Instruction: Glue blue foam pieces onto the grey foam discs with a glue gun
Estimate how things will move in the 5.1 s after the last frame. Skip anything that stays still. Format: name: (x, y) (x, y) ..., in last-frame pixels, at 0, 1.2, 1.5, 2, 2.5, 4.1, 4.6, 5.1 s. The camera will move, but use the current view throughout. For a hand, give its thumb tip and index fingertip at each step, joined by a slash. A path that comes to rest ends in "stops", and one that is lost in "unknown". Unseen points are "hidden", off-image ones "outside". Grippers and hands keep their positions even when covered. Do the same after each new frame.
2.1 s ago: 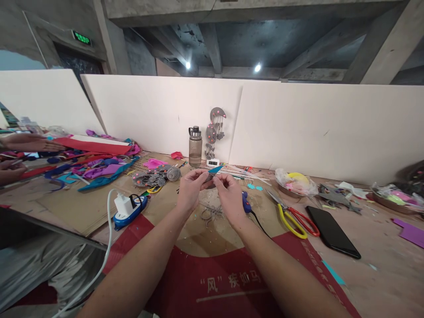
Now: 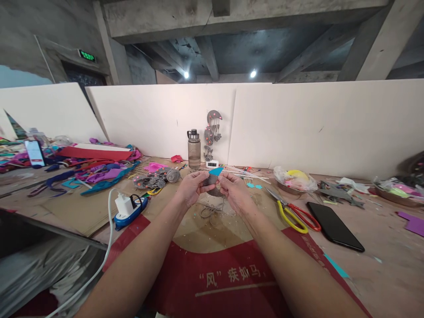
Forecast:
grey foam crescent with blue piece and string: (213, 179) (218, 181) (214, 182) (214, 179) (216, 181) (193, 167) (202, 170) (203, 171)
blue glue gun: (245, 199) (245, 199) (245, 199) (245, 199) hidden (233, 194) (228, 174) (222, 180)
left hand: (211, 173)/(210, 175) (213, 180)/(212, 179) (214, 180)/(214, 177) (217, 178)/(216, 179) (219, 180)/(218, 180) (192, 163)/(191, 166) (202, 169)/(200, 172) (205, 170)/(202, 172)
right hand: (218, 176)/(220, 180) (219, 176)/(218, 181) (217, 179)/(214, 180) (217, 179)/(218, 179) (221, 177)/(223, 177) (236, 200)/(242, 201) (225, 187)/(226, 178) (222, 192)/(221, 189)

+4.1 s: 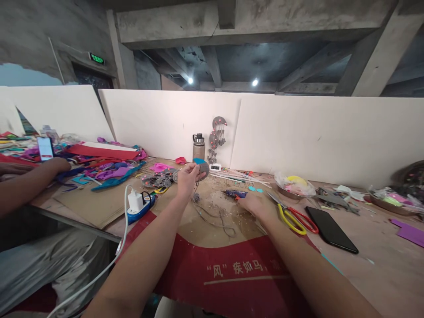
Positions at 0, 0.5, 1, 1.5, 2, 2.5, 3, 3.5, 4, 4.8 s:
grey foam crescent with blue piece and string: (201, 168) (210, 171) (210, 172) (210, 172) (210, 171) (209, 171) (208, 170) (215, 175) (219, 176) (220, 177)
blue glue gun: (237, 195) (236, 175) (231, 180) (229, 179) (232, 179) (236, 187) (239, 194) (239, 194) hidden hidden
left hand: (201, 165)/(199, 168) (210, 170)/(207, 173) (213, 171)/(209, 173) (211, 172)/(209, 173) (211, 171)/(208, 173) (209, 170)/(206, 173) (208, 170)/(206, 172) (213, 177)/(212, 177) (218, 177)/(216, 179) (219, 177)/(217, 179)
right hand: (239, 202)/(245, 202) (231, 188)/(232, 179) (228, 192)/(227, 189) stops

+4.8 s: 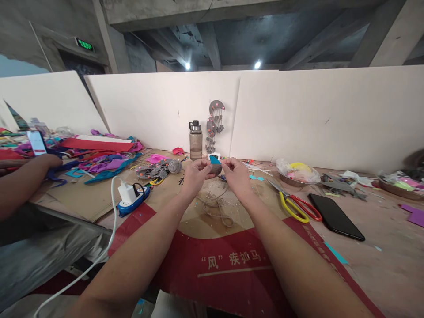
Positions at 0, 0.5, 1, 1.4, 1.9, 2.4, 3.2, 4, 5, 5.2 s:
grey foam crescent with blue piece and string: (215, 165) (216, 166) (216, 173) (214, 172) (213, 172) (210, 171) (218, 170) (216, 172) (212, 168) (198, 162)
left hand: (214, 166)/(212, 168) (216, 166)/(211, 168) (219, 170)/(217, 172) (218, 170)/(214, 173) (217, 170)/(212, 174) (215, 170)/(207, 174) (223, 177)/(215, 171) (218, 167)/(213, 167) (210, 162)/(207, 164) (195, 155)/(192, 159)
right hand: (223, 165)/(221, 166) (222, 168)/(223, 170) (221, 172)/(222, 173) (218, 173)/(221, 173) (216, 173)/(220, 173) (215, 172)/(217, 172) (222, 170)/(226, 174) (218, 169)/(215, 170) (217, 169)/(218, 173) (213, 171)/(215, 177)

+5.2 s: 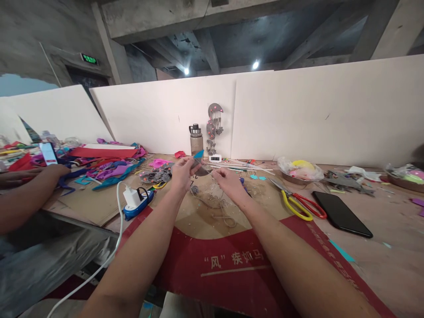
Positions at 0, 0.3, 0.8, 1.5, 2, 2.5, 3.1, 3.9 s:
grey foam crescent with blue piece and string: (198, 164) (194, 162) (199, 164) (208, 168) (208, 169) (208, 169) (207, 169) (210, 167)
blue glue gun: (242, 182) (232, 182) (233, 163) (233, 166) (228, 168) (228, 168) (230, 168) (237, 183)
left hand: (196, 158)/(193, 161) (191, 156)/(188, 159) (198, 158)/(196, 160) (207, 161)/(205, 164) (209, 161)/(206, 165) (209, 161)/(206, 165) (207, 161)/(205, 164) (210, 162)/(209, 164)
right hand: (213, 172)/(215, 179) (235, 176)/(239, 179) (237, 166)/(238, 164) (232, 181)/(233, 169) (229, 182)/(229, 168) (230, 182)/(229, 170) (232, 182)/(232, 167) (241, 180)/(247, 179)

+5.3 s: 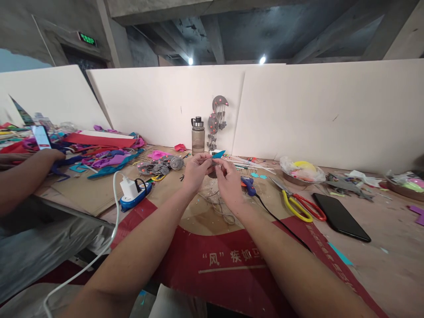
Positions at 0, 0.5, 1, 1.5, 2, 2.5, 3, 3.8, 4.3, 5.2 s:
grey foam crescent with blue piece and string: (215, 163) (214, 164) (217, 165) (219, 166) (218, 166) (218, 166) (223, 169) (218, 167) (218, 164) (186, 146)
left hand: (215, 159)/(211, 159) (214, 157)/(209, 160) (216, 159)/(212, 161) (217, 159)/(213, 163) (214, 159)/(214, 161) (214, 160)/(213, 162) (220, 169)/(218, 168) (221, 165)/(219, 166) (217, 162)/(215, 164) (181, 145)/(179, 148)
right hand: (219, 167)/(213, 161) (219, 167)/(215, 163) (226, 162)/(225, 163) (227, 162)/(225, 166) (224, 163)/(225, 166) (223, 164)/(224, 166) (227, 166)/(225, 167) (223, 166)/(225, 168) (223, 166)/(224, 168) (219, 192)/(222, 197)

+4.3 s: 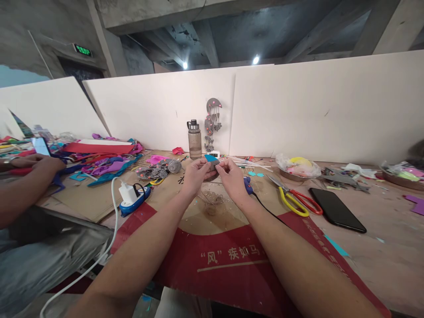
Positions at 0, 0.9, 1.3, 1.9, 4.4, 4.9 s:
grey foam crescent with blue piece and string: (213, 165) (181, 149) (208, 159) (210, 162) (201, 162) (202, 163)
blue glue gun: (248, 185) (248, 185) (248, 185) (248, 185) hidden (221, 164)
left hand: (212, 163)/(210, 165) (176, 148)/(174, 152) (206, 157)/(203, 161) (210, 160)/(209, 163) (202, 159)/(201, 162) (203, 161)/(202, 162)
right hand: (217, 166)/(219, 168) (215, 192)/(217, 196) (212, 169)/(218, 166) (215, 167)/(215, 171) unknown

